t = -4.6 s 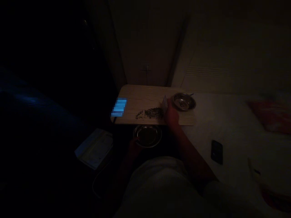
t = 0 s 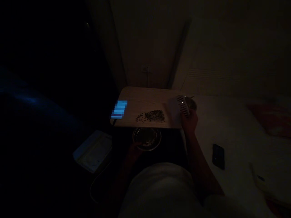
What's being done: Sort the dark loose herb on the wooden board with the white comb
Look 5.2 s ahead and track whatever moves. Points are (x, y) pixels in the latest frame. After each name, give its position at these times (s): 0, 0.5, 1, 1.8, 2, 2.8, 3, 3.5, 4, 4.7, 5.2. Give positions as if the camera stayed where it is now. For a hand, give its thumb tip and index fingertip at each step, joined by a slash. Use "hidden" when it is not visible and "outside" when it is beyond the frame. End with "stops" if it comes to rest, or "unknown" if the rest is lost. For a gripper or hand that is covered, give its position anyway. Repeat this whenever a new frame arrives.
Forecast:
white slotted plastic comb: (179, 108) (180, 111) (181, 111) (180, 112) (181, 112) (181, 111) (181, 111) (182, 112) (180, 115) (183, 116) (179, 118)
right hand: (182, 112)/(185, 110) (184, 114)/(181, 112) (184, 115)/(186, 111) (183, 116)/(184, 114) (186, 116)/(186, 114) (186, 115)/(186, 113) (187, 115)/(187, 113) (186, 116)/(188, 114) (183, 118)/(185, 115) (184, 119)/(187, 117) (179, 122)/(182, 120)

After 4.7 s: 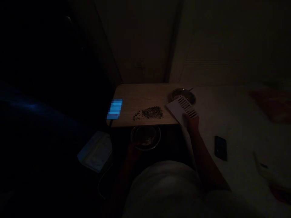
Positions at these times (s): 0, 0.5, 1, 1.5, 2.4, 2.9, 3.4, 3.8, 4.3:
white slotted plastic comb: (182, 110) (177, 113) (176, 114) (176, 115) (180, 115) (180, 110) (177, 110) (179, 114) (175, 111)
right hand: (183, 114)/(186, 111) (178, 117)/(181, 115) (177, 118)/(180, 117) (176, 118)/(179, 117) (180, 118)/(183, 117) (181, 114)/(184, 112) (180, 113)/(181, 109) (182, 115)/(183, 113) (179, 112)/(180, 109)

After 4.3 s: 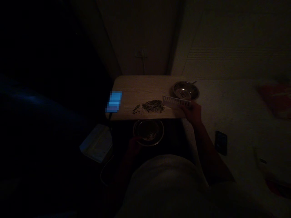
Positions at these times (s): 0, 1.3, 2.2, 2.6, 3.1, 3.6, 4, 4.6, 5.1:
white slotted plastic comb: (177, 105) (183, 104) (187, 105) (187, 111) (185, 111) (186, 110) (184, 107) (184, 109) (186, 109)
round steel bowl: (148, 132) (167, 129) stops
left hand: (141, 138)/(139, 135) (160, 138)/(161, 133) (163, 137)/(162, 131) (162, 137)/(163, 131) stops
right hand: (181, 106)/(182, 103) (186, 104)/(187, 102) (190, 108)/(192, 105) (190, 114)/(192, 113) (188, 114)/(191, 114) (188, 113)/(190, 113) (185, 111)/(188, 110) (188, 112)/(189, 112) (190, 113)/(192, 112)

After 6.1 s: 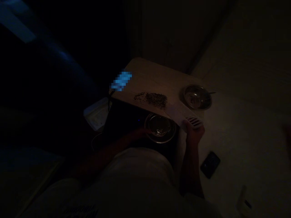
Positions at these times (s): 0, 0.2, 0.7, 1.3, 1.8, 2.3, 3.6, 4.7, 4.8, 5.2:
white slotted plastic comb: (183, 116) (183, 115) (184, 114) (184, 114) (183, 115) (184, 114) (174, 109) (186, 115) stops
right hand: (185, 121)/(188, 121) (186, 121)/(189, 120) (185, 119)/(188, 120) (186, 120)/(190, 121) (184, 119)/(187, 120) (185, 119)/(188, 120) (177, 114)/(180, 114) (188, 120)/(190, 121) stops

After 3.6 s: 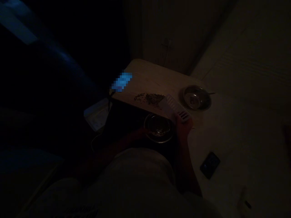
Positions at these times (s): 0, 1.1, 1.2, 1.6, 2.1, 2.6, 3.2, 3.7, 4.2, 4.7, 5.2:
white slotted plastic comb: (173, 109) (185, 115) (184, 116) (185, 117) (180, 113) (181, 116) (182, 117) (180, 117) (183, 116) (186, 115) (184, 114)
right hand: (177, 114)/(179, 114) (187, 121)/(190, 122) (186, 121)/(189, 122) (186, 122)/(189, 123) (182, 118)/(184, 118) (183, 121)/(186, 121) (183, 122)/(186, 123) (182, 122)/(185, 123) (186, 122)/(188, 123) (187, 121)/(190, 122) (183, 118)/(187, 119)

